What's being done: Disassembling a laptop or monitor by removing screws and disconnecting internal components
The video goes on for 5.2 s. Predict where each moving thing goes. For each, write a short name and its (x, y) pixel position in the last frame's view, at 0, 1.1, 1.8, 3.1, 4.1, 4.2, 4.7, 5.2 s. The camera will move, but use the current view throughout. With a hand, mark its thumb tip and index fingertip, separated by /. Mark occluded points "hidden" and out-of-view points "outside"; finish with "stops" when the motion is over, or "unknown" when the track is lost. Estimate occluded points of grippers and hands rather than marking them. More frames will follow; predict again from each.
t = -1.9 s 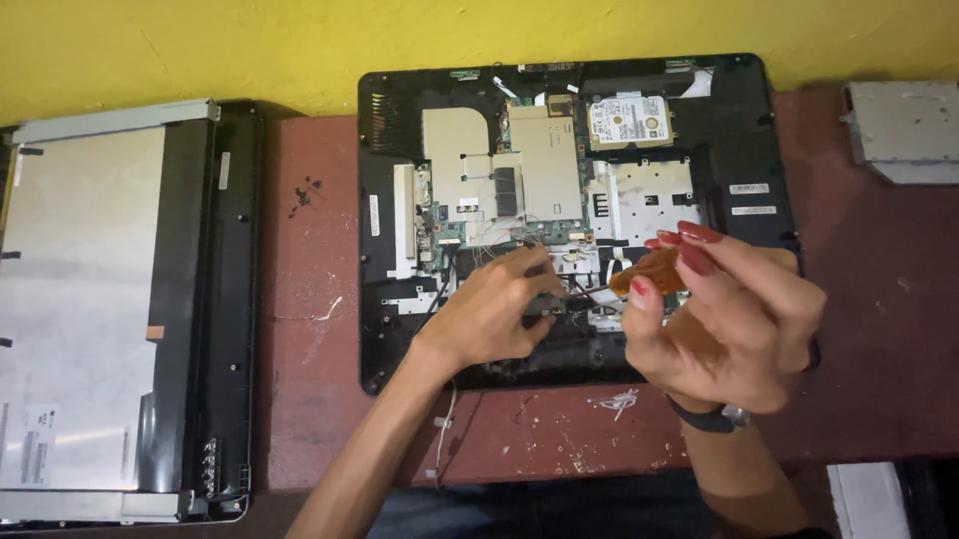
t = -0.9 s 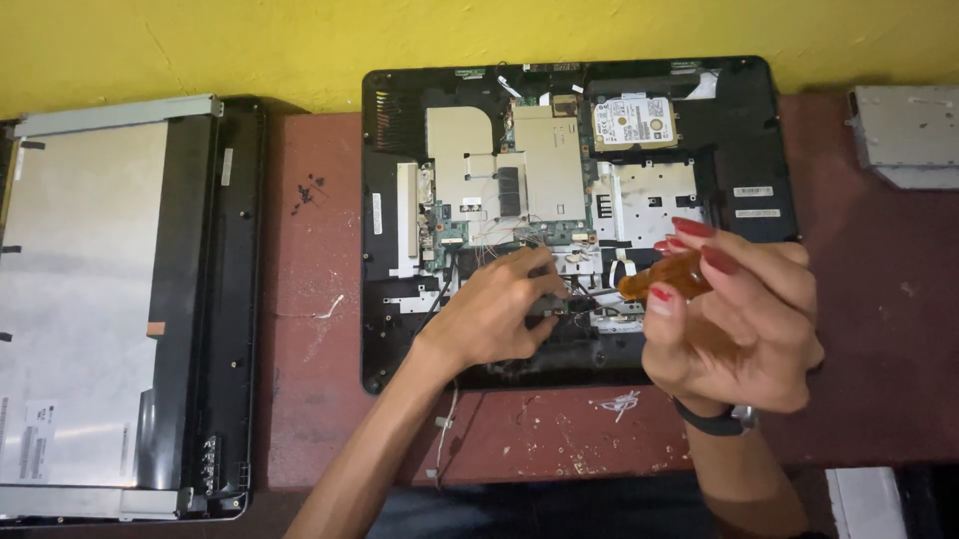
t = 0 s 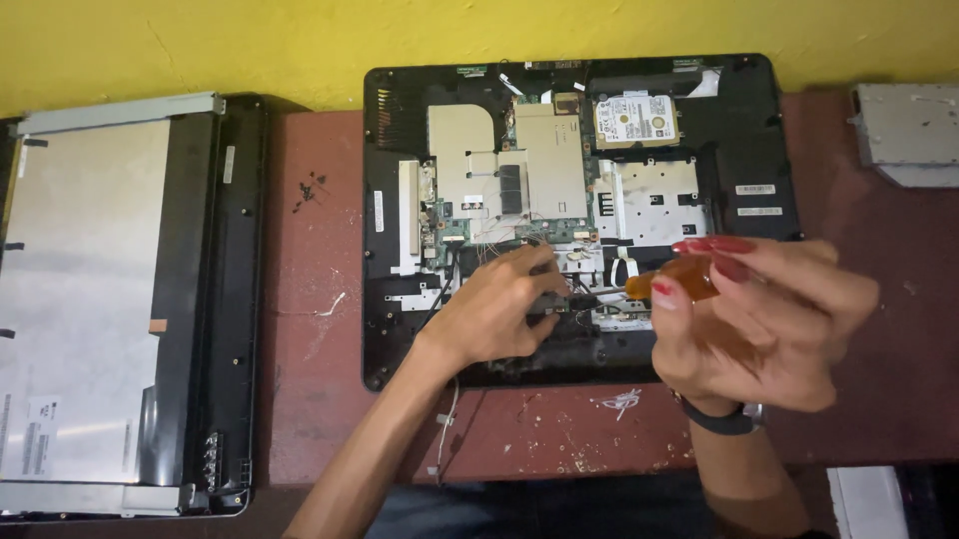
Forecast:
right hand: (668, 277)/(721, 274) (662, 286)/(701, 261) (659, 289)/(697, 264) (667, 291)/(734, 277) (670, 299)/(695, 275) (671, 306)/(698, 274) (668, 302)/(710, 272) (671, 302)/(711, 287)

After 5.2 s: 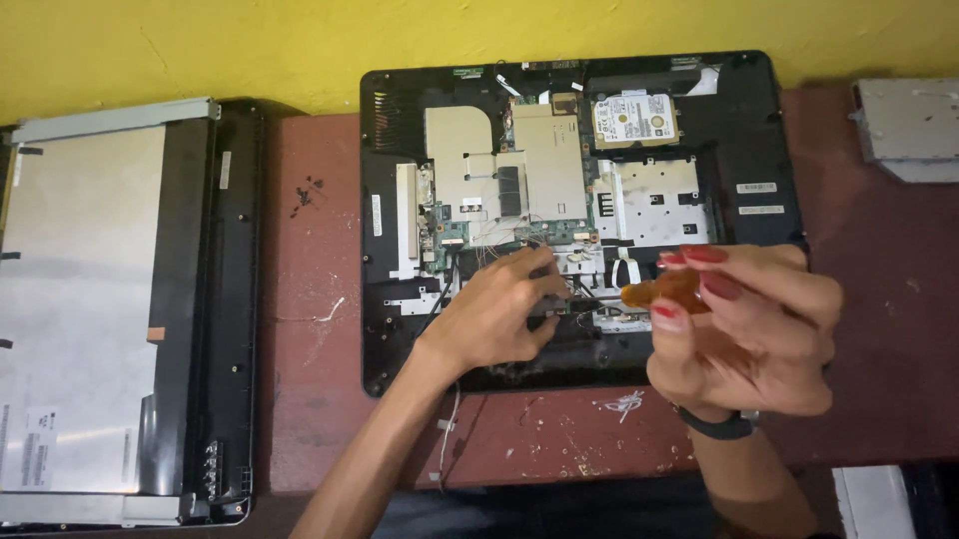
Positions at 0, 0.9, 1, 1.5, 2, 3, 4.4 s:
left hand: (551, 319)/(567, 300) (547, 321)/(567, 302) (548, 322)/(565, 300) (547, 319)/(565, 305) (547, 321)/(567, 302) (550, 320)/(567, 300) (524, 325)/(564, 302)
right hand: (669, 304)/(709, 289) (669, 311)/(700, 289) (652, 317)/(705, 293) (674, 310)/(700, 289) (682, 308)/(718, 282) (654, 305)/(709, 292) (695, 307)/(723, 274)

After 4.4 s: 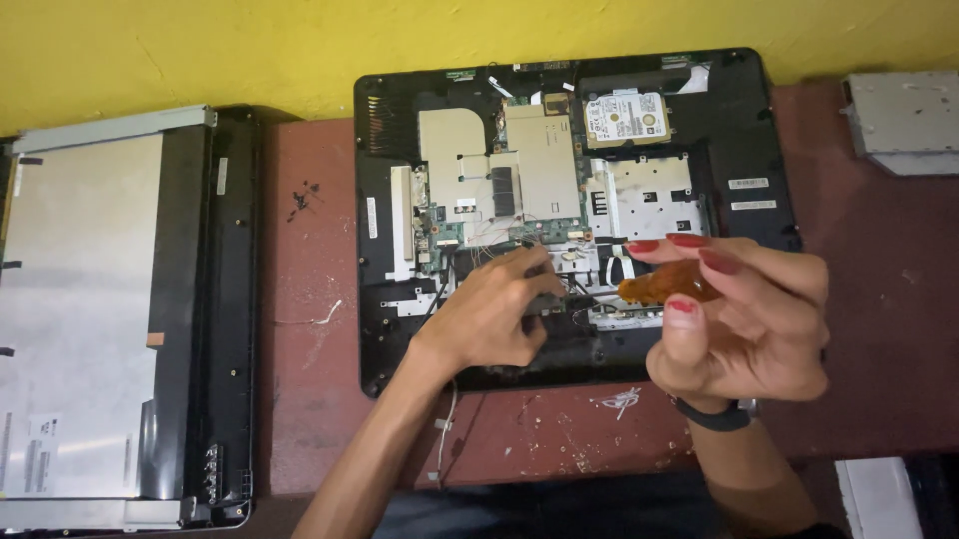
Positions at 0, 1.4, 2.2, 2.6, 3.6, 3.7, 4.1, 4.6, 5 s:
left hand: (522, 324)/(561, 301) (549, 317)/(561, 295) stops
right hand: (686, 300)/(713, 267) (648, 302)/(694, 281) (676, 304)/(699, 274) (670, 297)/(702, 265) (644, 299)/(693, 271) (649, 293)/(687, 273) (645, 300)/(686, 273) (644, 292)/(692, 269) (667, 288)/(702, 250)

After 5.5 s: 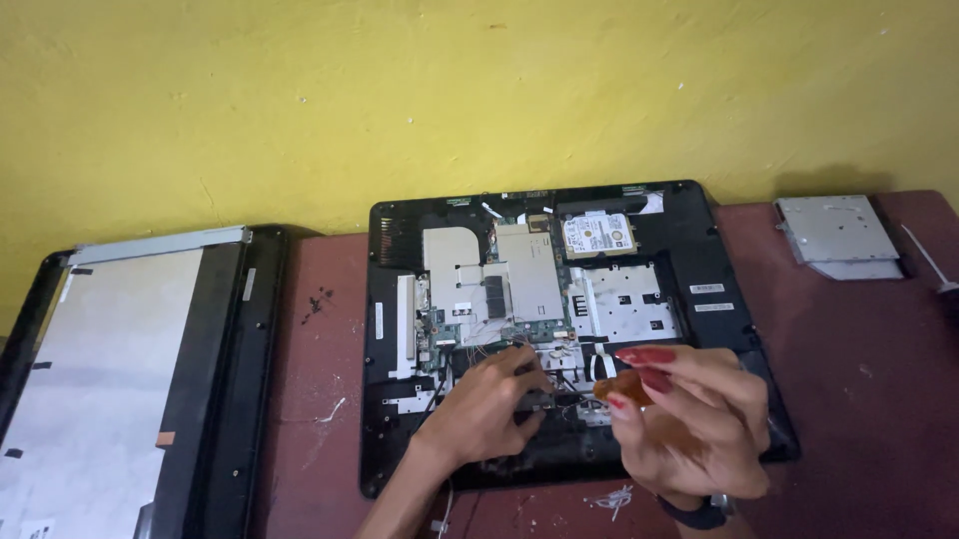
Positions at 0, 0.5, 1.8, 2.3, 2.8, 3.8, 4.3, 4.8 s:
right hand: (619, 391)/(650, 380) (635, 394)/(660, 366) (639, 392)/(653, 374) (630, 380)/(658, 369) (631, 391)/(648, 370) (626, 383)/(660, 367) (619, 378)/(647, 366) (629, 390)/(653, 359)

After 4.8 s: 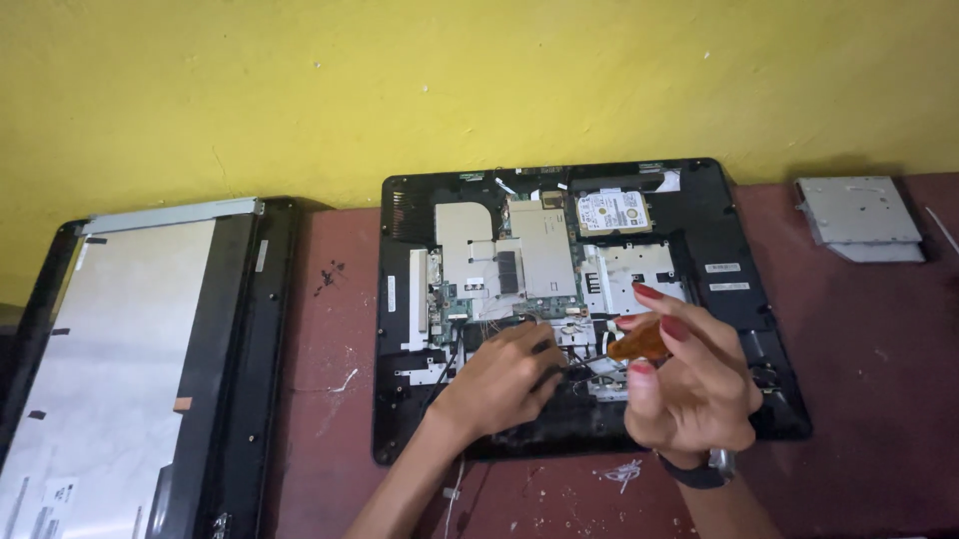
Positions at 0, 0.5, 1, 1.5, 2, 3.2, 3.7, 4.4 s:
orange-handled screwdriver: (629, 347) (634, 316) (723, 332) (757, 358) (740, 360) (733, 368) (676, 351) (701, 358)
left hand: (556, 375)/(556, 368) (562, 364)/(555, 366) (552, 382)/(557, 372) (551, 362)/(554, 348) (543, 384)/(562, 363) (560, 359)/(557, 347) (543, 372)/(552, 377) (546, 377)/(547, 371)
right hand: (644, 362)/(670, 331) (624, 309)/(655, 288) (745, 302)/(795, 288) (800, 325)/(868, 314) (767, 331)/(837, 320) (771, 346)/(831, 330) (684, 334)/(736, 315) (744, 337)/(792, 311)

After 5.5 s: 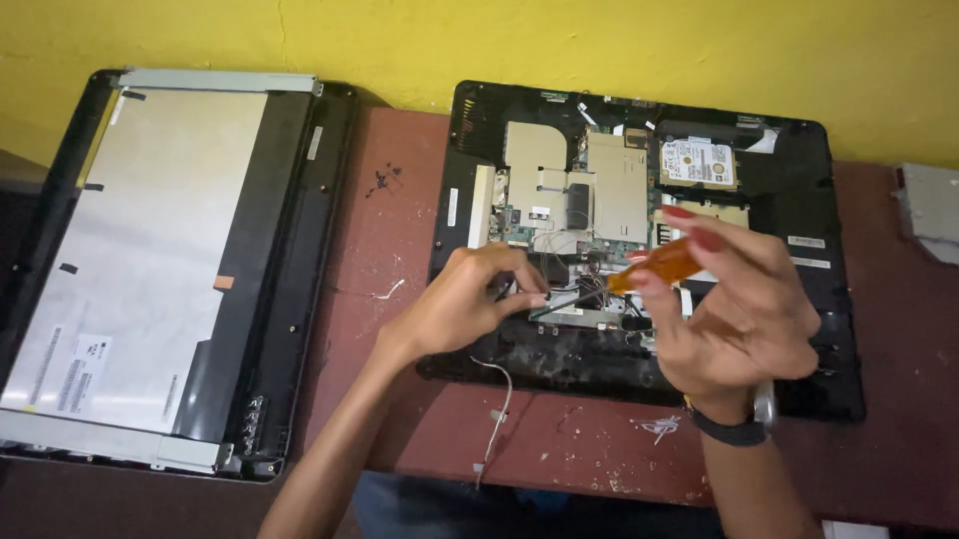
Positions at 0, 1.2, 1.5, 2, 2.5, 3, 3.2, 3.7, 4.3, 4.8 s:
orange-handled screwdriver: (632, 277) (618, 258) (611, 260) stops
right hand: (639, 272)/(693, 247) (592, 261)/(649, 245) (587, 265)/(648, 259) (600, 280)/(650, 275) (595, 311)/(619, 279) (606, 273)/(633, 264) (597, 289)/(626, 266) (611, 286)/(627, 275) stops

